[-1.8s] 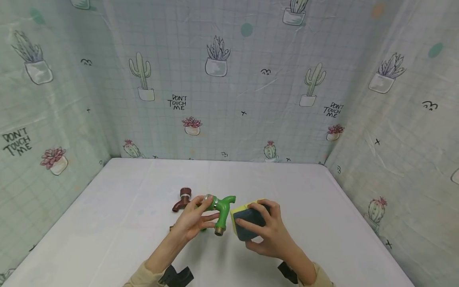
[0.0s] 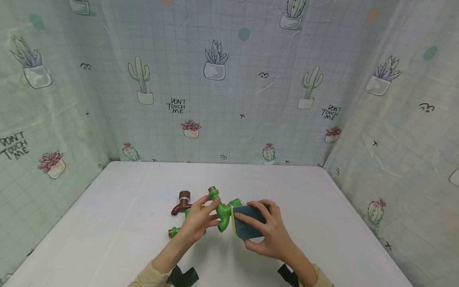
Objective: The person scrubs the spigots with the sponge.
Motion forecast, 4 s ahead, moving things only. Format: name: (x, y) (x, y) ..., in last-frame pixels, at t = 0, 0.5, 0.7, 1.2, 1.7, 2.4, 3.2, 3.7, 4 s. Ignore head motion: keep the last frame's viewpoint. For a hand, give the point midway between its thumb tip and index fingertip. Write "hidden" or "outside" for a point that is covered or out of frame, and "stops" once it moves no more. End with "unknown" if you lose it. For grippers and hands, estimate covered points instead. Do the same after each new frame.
green plastic spigot: (224, 210) (228, 227) (225, 226) (222, 216) (225, 212) (229, 214) (223, 210) (227, 220) (227, 222)
blue and yellow sponge: (248, 222) (244, 211) (242, 213) (247, 229) (255, 223) (262, 217) (254, 223) (250, 219) (249, 209)
left hand: (217, 198) (227, 211) (224, 210) (217, 205) (218, 203) (220, 207) (221, 206) (228, 214) (228, 218)
right hand: (238, 228) (235, 213) (233, 216) (238, 239) (247, 229) (255, 221) (242, 231) (239, 223) (236, 212)

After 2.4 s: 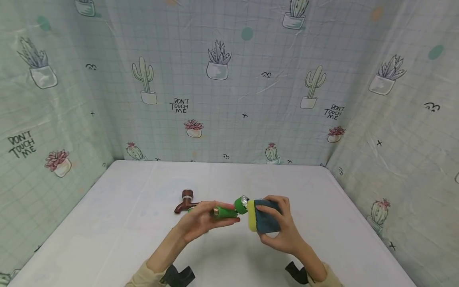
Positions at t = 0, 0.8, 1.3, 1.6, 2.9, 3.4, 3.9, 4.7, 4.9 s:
green plastic spigot: (231, 212) (225, 209) (229, 219) (229, 221) (225, 217) (232, 221) (235, 238) stops
blue and yellow sponge: (264, 216) (256, 221) (252, 217) (251, 208) (249, 217) (255, 214) (248, 214) (248, 213) (252, 209)
left hand: (223, 205) (223, 205) (231, 213) (230, 217) (222, 210) (228, 213) (239, 229) (238, 228) (235, 229)
right hand: (257, 220) (244, 230) (241, 221) (238, 210) (240, 224) (248, 216) (238, 218) (238, 219) (242, 213)

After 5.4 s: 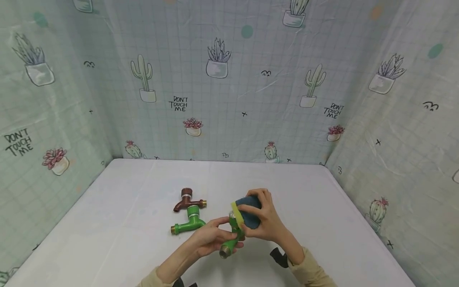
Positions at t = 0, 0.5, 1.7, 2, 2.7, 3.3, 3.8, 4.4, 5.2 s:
green plastic spigot: (235, 235) (233, 234) (224, 222) (218, 214) (219, 204) (231, 201) (228, 210) stops
blue and yellow sponge: (247, 213) (248, 210) (258, 205) (267, 208) (274, 211) (279, 214) (278, 216) (275, 217) (274, 215)
left hand: (235, 228) (236, 226) (225, 217) (214, 209) (210, 196) (226, 192) (225, 200) (223, 196) (205, 198)
right hand: (238, 216) (241, 210) (250, 204) (258, 206) (265, 210) (270, 214) (267, 216) (265, 216) (263, 218)

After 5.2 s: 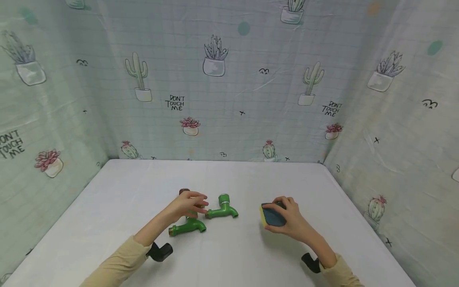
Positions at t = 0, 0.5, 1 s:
blue and yellow sponge: (273, 215) (271, 210) (266, 210)
left hand: (203, 199) (188, 210) (188, 218)
right hand: (263, 218) (261, 212) (254, 212)

